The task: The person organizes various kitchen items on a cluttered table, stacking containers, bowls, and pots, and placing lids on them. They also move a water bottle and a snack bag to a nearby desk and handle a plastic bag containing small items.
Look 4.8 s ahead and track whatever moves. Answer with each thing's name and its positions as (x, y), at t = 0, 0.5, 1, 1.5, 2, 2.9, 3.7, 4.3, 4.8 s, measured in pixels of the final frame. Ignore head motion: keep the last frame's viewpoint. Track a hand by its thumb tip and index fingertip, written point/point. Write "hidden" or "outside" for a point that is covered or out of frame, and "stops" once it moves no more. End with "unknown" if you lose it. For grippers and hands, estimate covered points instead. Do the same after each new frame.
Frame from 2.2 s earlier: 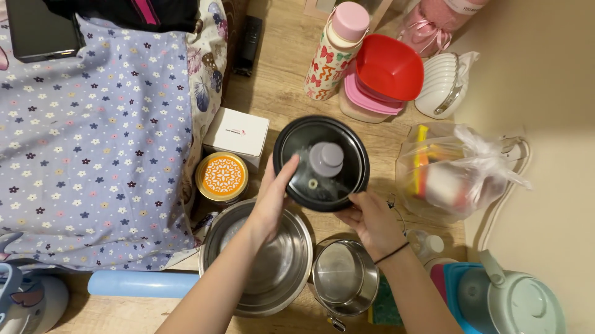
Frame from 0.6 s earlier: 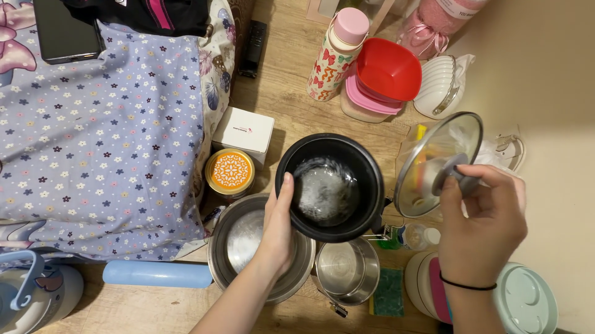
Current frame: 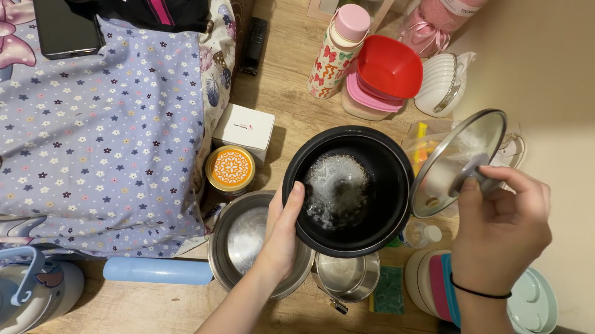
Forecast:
black rice cooker pot: (348, 191) (338, 183) (325, 194) (342, 193) (331, 177) (334, 183) (328, 192) (319, 181) (313, 181)
glass lid with gray knob: (458, 163) (461, 164) (453, 168) (455, 167) (450, 169) (446, 173) (451, 175) (454, 179) (456, 179)
left hand: (297, 184)/(308, 169) (280, 178)/(301, 167) (297, 180)/(291, 163) (290, 179)/(315, 178) (277, 172)/(300, 164) (289, 173)/(300, 161) (277, 181)/(289, 167) (274, 174)/(289, 162) (265, 175)/(288, 168)
right hand: (470, 181)/(486, 170) (473, 182)/(489, 171) (465, 185)/(481, 172) (468, 184)/(484, 173) (461, 185)/(477, 174) (459, 189)/(474, 177) (463, 190)/(478, 180) (467, 195)/(484, 183) (468, 197)/(484, 185)

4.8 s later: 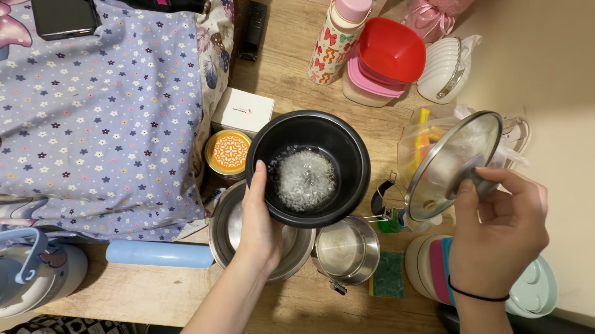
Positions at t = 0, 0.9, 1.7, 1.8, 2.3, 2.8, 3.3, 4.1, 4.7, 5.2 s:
black rice cooker pot: (308, 169) (315, 173) (324, 174) (331, 179) (349, 188) (324, 151) (317, 126) (284, 113) (292, 103) (292, 103)
glass lid with gray knob: (455, 166) (446, 168) (440, 166) (413, 168) (352, 185) (326, 149) (318, 124) (284, 112) (292, 102) (292, 102)
left hand: (258, 162)/(282, 156) (273, 163)/(285, 150) (281, 168)/(289, 148) (291, 171)/(301, 154) (305, 178)/(315, 162) (281, 138)/(290, 129) (269, 100)/(275, 103) (267, 125)/(280, 128) (286, 153)/(290, 138) (292, 150)/(296, 139)
right hand: (466, 184)/(483, 172) (460, 184)/(476, 172) (453, 183)/(474, 164) (426, 182)/(443, 159) (354, 192)/(350, 164) (362, 177)/(360, 177) (343, 157)/(339, 156) (312, 150)/(309, 154) (334, 167)/(338, 155) (337, 155)/(338, 154)

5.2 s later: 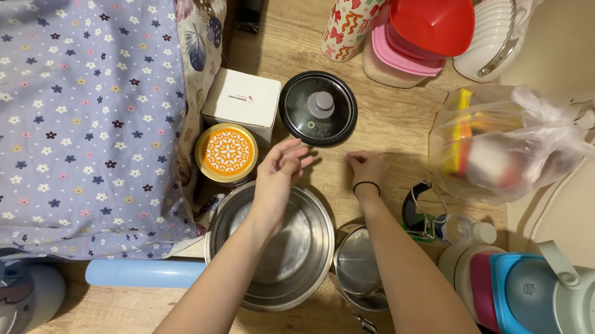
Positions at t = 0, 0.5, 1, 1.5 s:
left hand: (295, 159)/(299, 142) (295, 158)/(300, 142) (290, 153)/(297, 141) (223, 134)/(314, 108)
right hand: (349, 157)/(350, 155) (360, 156)/(360, 159) (347, 143)/(344, 142) (485, 190)/(466, 194)

